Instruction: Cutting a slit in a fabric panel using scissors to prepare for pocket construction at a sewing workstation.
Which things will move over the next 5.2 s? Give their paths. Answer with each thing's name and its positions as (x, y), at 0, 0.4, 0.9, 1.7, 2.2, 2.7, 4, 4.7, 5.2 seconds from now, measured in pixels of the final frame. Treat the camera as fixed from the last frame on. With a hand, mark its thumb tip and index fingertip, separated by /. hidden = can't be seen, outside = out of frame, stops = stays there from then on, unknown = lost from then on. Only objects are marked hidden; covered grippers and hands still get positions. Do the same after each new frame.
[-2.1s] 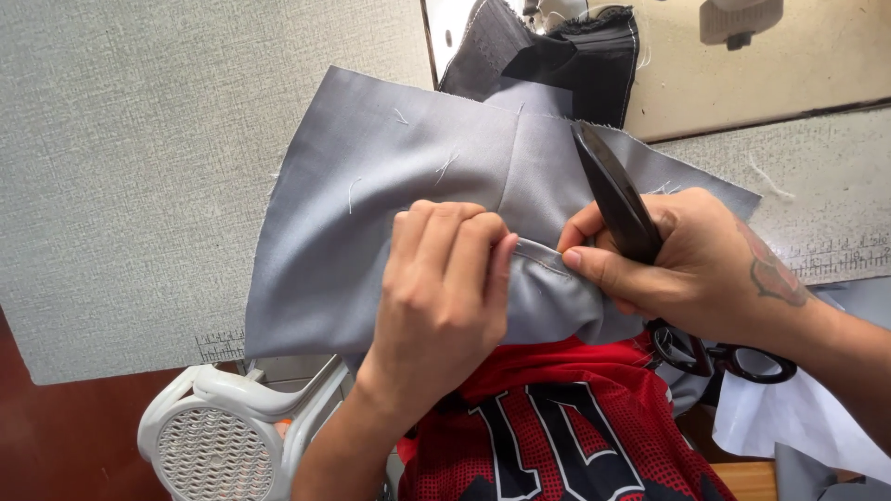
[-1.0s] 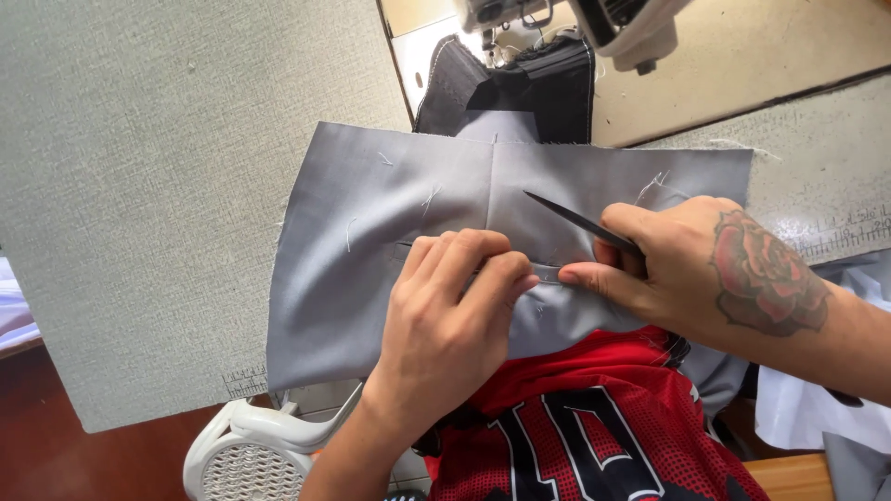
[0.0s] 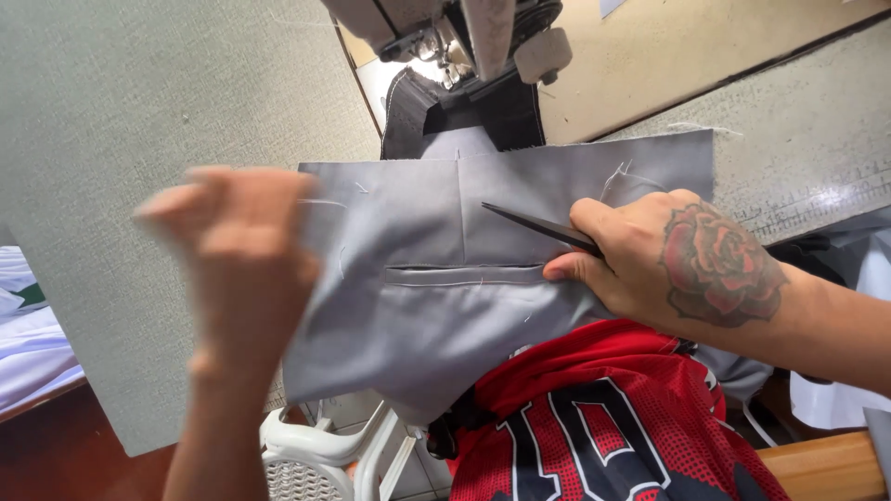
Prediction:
gray fabric panel with black pocket lining: (466, 253) (454, 257) (443, 246) (437, 244) (427, 248) (419, 246) stops
large black scissors: (606, 253) (612, 247) (623, 251) (678, 297) (666, 309) (665, 296) (650, 284) stops
left hand: (312, 227)/(343, 213) (471, 297)/(489, 308) (494, 263)/(497, 256) (458, 260)/(494, 269) (503, 283)/(490, 249) (504, 293)/(485, 249) (498, 301)/(474, 249) (503, 301)/(476, 248) (505, 305)/(476, 251)
right hand: (549, 270)/(619, 252) (548, 277)/(613, 251) (551, 286)/(613, 270) (594, 289)/(633, 330) (594, 320)/(622, 363) (592, 311)/(626, 358) (601, 296)/(648, 341) (610, 294)/(659, 340) (608, 290)/(647, 321)

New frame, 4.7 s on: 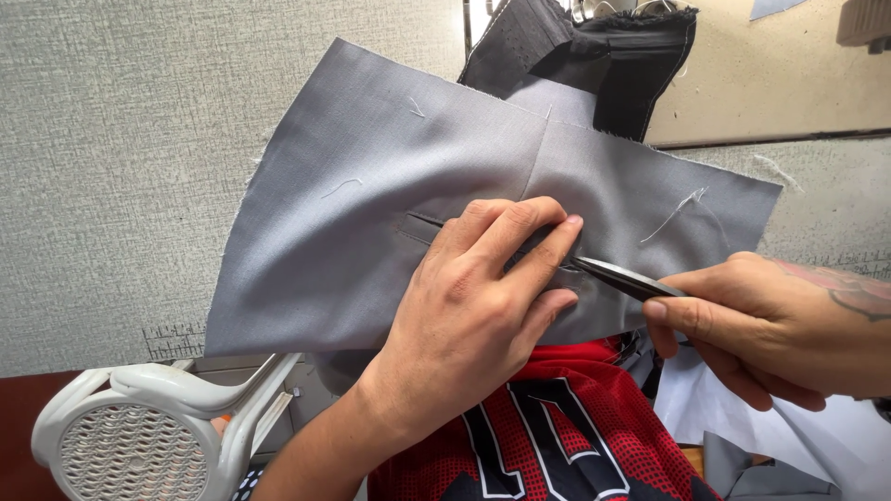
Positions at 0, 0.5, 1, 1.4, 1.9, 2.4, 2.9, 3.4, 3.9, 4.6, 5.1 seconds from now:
gray fabric panel with black pocket lining: (484, 198) (480, 199) (476, 197) (470, 195) (472, 195) (469, 193) (466, 192) (490, 193) (505, 230) (543, 232) (514, 251)
large black scissors: (703, 306) (701, 308) (705, 306) (699, 305) (702, 302) (704, 302) (710, 305) (719, 307) (717, 299) (703, 296) (649, 259)
left hand: (575, 290)/(573, 220) (571, 295)/(572, 224) (570, 294)/(568, 221) (567, 296)/(564, 224) (566, 295)/(564, 224) (565, 291)/(563, 222) (563, 287)/(558, 221) (568, 241)/(562, 261) (487, 140)/(468, 155) (605, 227)/(596, 226) (583, 296)/(579, 312)
right hand: (651, 308)/(686, 365) (647, 303)/(678, 343) (653, 309)/(686, 361) (644, 303)/(673, 357) (649, 297)/(679, 346) (660, 306)/(688, 341) (658, 293)/(684, 349) (653, 280)/(643, 315) (622, 273)/(653, 320) (615, 269)/(677, 316) (587, 267)/(676, 278)

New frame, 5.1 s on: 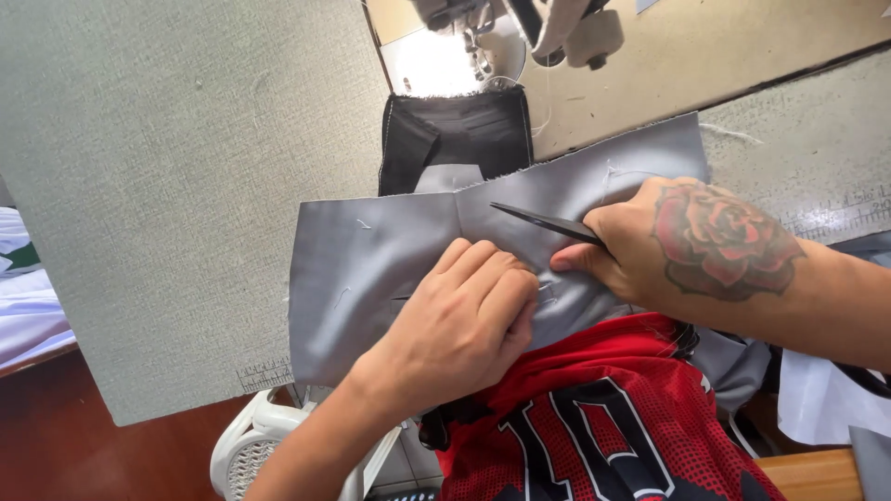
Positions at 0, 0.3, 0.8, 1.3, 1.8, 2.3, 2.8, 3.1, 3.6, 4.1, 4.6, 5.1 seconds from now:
gray fabric panel with black pocket lining: (466, 264) (468, 277) (466, 261) (467, 264) (470, 258) (458, 251) (463, 258) (472, 253) (464, 257) (395, 256) (228, 266) (158, 257)
large black scissors: (613, 245) (621, 242) (649, 240) (654, 235) (658, 243) (690, 281) (672, 311) (685, 304) (688, 301) (747, 293) (685, 332) (703, 301)
left hand: (507, 292)/(505, 306) (274, 249)/(270, 253) (287, 212)/(293, 238) (256, 252)/(261, 277) (412, 278)/(437, 280) (499, 257)/(514, 264) (477, 270)/(477, 271) (386, 241)/(386, 243) (460, 260)/(474, 264) (436, 279)/(347, 210) (360, 256)/(223, 219) (195, 322)/(225, 278)
right hand: (555, 264)/(645, 257) (560, 261)/(652, 260) (565, 249)/(655, 263) (569, 248)/(635, 278) (569, 250)/(639, 272) (598, 287)/(571, 265) (584, 304)/(565, 276) (596, 300)/(581, 277) (596, 293)/(585, 274) (664, 278)/(616, 256) (661, 328)/(638, 340) (678, 322)/(645, 276)

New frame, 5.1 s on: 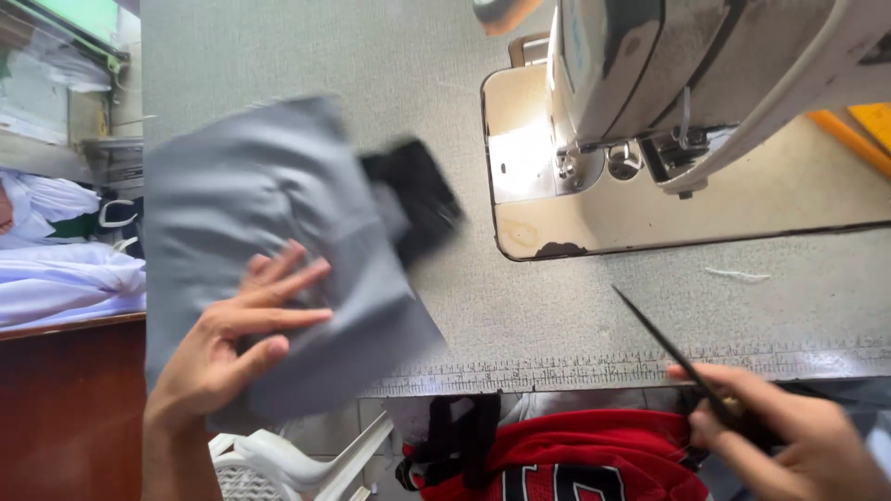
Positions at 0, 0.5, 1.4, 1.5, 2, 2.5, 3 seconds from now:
gray fabric panel with black pocket lining: (278, 257) (308, 298) (337, 284) (336, 287) (338, 287) (334, 297) (372, 264)
large black scissors: (721, 404) (858, 193) (864, 209) (864, 209) (864, 209) (864, 209) hidden
left hand: (291, 318)/(320, 287) (409, 334)/(388, 253) (497, 359)/(491, 284) (498, 358)/(492, 282) (501, 356)/(490, 278) (506, 321)/(484, 244) (236, 288)/(207, 249)
right hand: (698, 416)/(672, 368) (811, 184)/(834, 132) (620, 194)/(627, 212) (582, 187)/(623, 215) (574, 186)/(614, 193) (633, 170)/(666, 175) (527, 340)/(514, 291)

